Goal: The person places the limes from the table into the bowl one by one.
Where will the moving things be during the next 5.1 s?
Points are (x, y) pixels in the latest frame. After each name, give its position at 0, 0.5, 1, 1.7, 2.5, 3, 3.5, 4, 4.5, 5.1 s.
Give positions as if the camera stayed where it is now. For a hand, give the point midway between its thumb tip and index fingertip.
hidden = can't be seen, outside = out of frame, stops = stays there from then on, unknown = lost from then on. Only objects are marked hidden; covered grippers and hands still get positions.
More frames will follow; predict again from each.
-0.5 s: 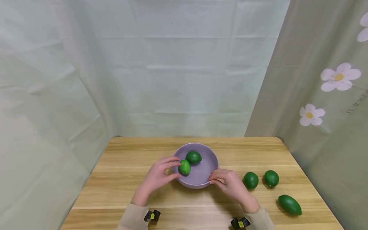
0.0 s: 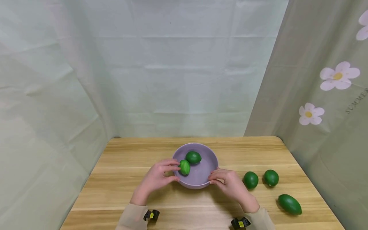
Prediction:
right hand: (203, 182) (203, 182) (203, 182) (204, 184) (229, 187) (246, 189) (263, 192) (275, 197) (278, 201) (279, 202)

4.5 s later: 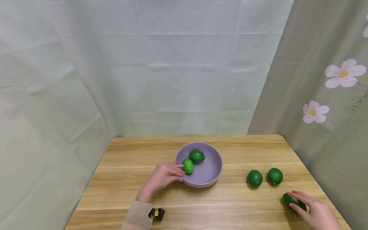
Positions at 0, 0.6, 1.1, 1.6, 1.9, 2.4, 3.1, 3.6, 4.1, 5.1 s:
large dark green lime: (294, 203) (294, 202) (294, 202) (293, 202) (293, 202) (293, 202) (293, 202) (291, 202) (285, 201) (259, 188)
right hand: (283, 200) (283, 200) (285, 199) (283, 199) (283, 199) (284, 200) (285, 202) (282, 202) (277, 199) (250, 187)

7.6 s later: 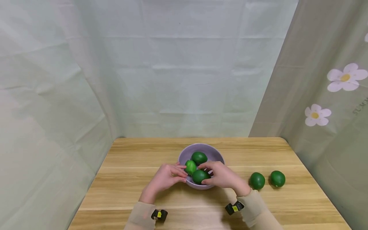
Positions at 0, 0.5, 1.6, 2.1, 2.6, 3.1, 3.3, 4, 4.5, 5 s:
right hand: (194, 177) (191, 179) (191, 177) (192, 175) (193, 171) (201, 169) (206, 169) (233, 167) (244, 169) (250, 170)

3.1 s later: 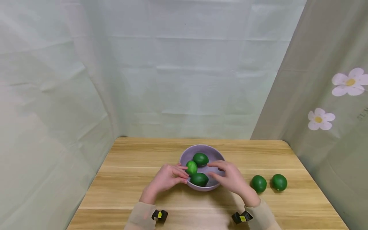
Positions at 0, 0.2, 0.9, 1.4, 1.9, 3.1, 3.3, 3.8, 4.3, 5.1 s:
right hand: (202, 171) (208, 170) (234, 169) (246, 171) (252, 172) (267, 176) (269, 176) (272, 178) stops

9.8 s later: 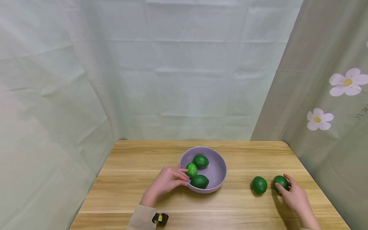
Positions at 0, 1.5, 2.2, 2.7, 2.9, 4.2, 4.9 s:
dark green lime: (281, 184) (280, 177) (273, 173) (262, 170) (260, 169) (235, 168) (228, 168)
right hand: (276, 178) (274, 173) (267, 170) (256, 168) (253, 167) (228, 168) (220, 168)

